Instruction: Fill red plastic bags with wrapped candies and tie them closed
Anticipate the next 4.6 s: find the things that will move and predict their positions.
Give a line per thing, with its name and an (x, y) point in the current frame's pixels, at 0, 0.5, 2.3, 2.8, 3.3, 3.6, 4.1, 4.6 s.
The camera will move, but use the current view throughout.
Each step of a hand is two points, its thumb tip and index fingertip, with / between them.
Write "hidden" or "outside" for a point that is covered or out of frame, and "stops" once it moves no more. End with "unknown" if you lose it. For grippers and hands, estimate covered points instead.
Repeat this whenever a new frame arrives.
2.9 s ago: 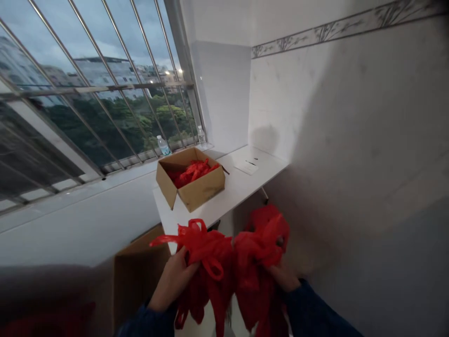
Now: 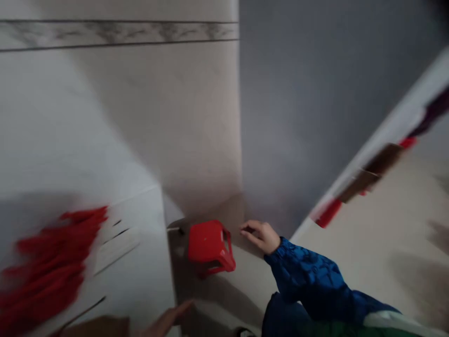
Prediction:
bunch of red plastic bags: hidden hidden (341, 172) (334, 177) (338, 163) (360, 146) (427, 242) (362, 305)
bunch of red plastic bags: hidden hidden (355, 158) (349, 156) (343, 153) (363, 130) (383, 199) (332, 242)
right hand: (243, 233)/(238, 231) (442, 207)/(428, 209) (355, 144)/(353, 144) unknown

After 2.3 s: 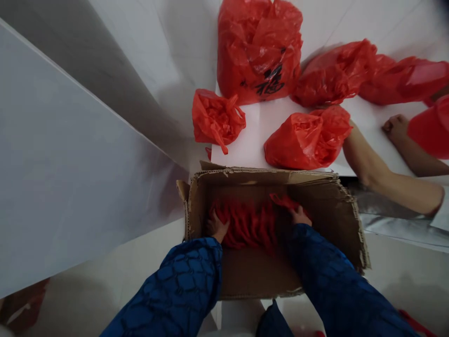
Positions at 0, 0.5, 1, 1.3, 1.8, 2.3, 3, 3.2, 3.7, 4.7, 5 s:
bunch of red plastic bags: (233, 225) (229, 218) (233, 216) (215, 259) outside outside outside outside outside outside outside
bunch of red plastic bags: (270, 225) (264, 217) (257, 208) (283, 233) outside outside outside outside outside outside outside
left hand: (225, 219)/(216, 214) (241, 223)/(225, 215) (234, 218)/(229, 213) (175, 335)/(166, 306) unknown

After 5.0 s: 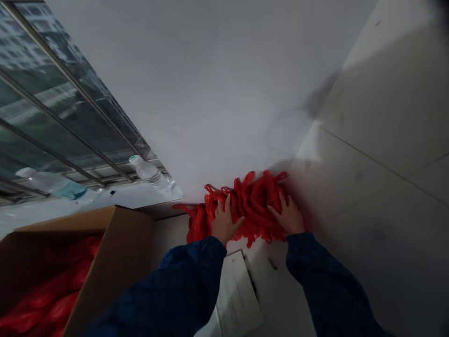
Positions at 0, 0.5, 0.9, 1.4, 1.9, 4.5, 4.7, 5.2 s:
bunch of red plastic bags: (228, 208) (232, 219) stops
bunch of red plastic bags: (267, 201) (273, 209) stops
single red plastic bag with candies: hidden (204, 233) (204, 233) (204, 233) (204, 233) (200, 282) (210, 284) (211, 294)
left hand: (243, 217)/(229, 197) outside outside outside outside (172, 293)/(184, 287) (182, 290)/(189, 289) (207, 303)/(210, 298)
right hand: (268, 206)/(278, 193) (280, 302)/(280, 286) (221, 300)/(221, 298) (251, 322)/(245, 305) (263, 297)/(258, 280) (227, 313)/(224, 297) (229, 291)/(228, 286) (216, 294)/(213, 290)

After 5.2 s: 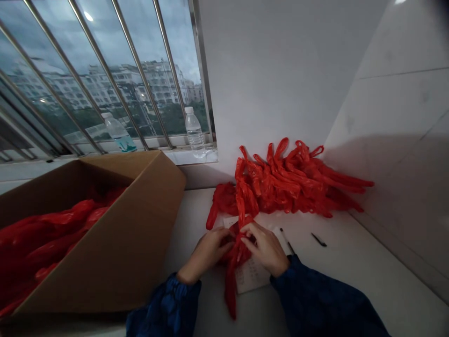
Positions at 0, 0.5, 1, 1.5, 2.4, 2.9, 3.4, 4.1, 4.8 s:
single red plastic bag with candies: (236, 251) (237, 245) (242, 237) (242, 238) (253, 234) (255, 236) (254, 259) (262, 264) (262, 268)
left hand: (234, 245)/(238, 241) (235, 232)/(236, 233) (219, 225)/(220, 222) (236, 231)/(238, 231) (241, 243)/(241, 219) (227, 259)/(242, 272) (212, 263)/(233, 248) (211, 275)/(238, 258) (208, 275)/(230, 250)
right hand: (245, 239)/(241, 234) (251, 234)/(247, 232) (278, 233)/(274, 230) (259, 225)/(256, 227) (271, 222)/(283, 233) (263, 244)/(256, 241) (283, 283)/(264, 229) (291, 289)/(273, 225) (268, 275)/(253, 255)

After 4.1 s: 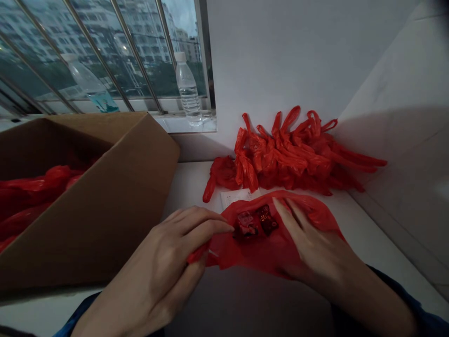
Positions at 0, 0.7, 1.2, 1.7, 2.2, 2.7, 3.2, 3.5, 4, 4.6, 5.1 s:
single red plastic bag with candies: (261, 239) (261, 243) (252, 239) (258, 238) (262, 237) (270, 239) (265, 224) (248, 222) (227, 225) (257, 206) (258, 236)
dark red wrapped candies: (255, 223) (254, 227) (244, 232) (259, 232) (260, 233) (267, 237) hidden hidden hidden hidden hidden
left hand: (205, 252)/(238, 234) (201, 252)/(227, 225) (207, 252)/(235, 229) (214, 253)/(247, 235) (212, 257)/(243, 237) (201, 270)/(242, 235) (201, 203)/(194, 211) (189, 157)/(190, 162) (189, 166)/(188, 160) (180, 150)/(171, 133) (236, 169)/(263, 177)
right hand: (285, 259)/(275, 199) (264, 247)/(250, 229) (248, 226)/(238, 228) (265, 230)/(256, 222) (270, 215)/(262, 212) (327, 245)/(315, 228) (323, 207)/(322, 207) (302, 191)/(298, 195) (268, 220)/(261, 216) (349, 162)/(315, 153) (257, 203)/(256, 172)

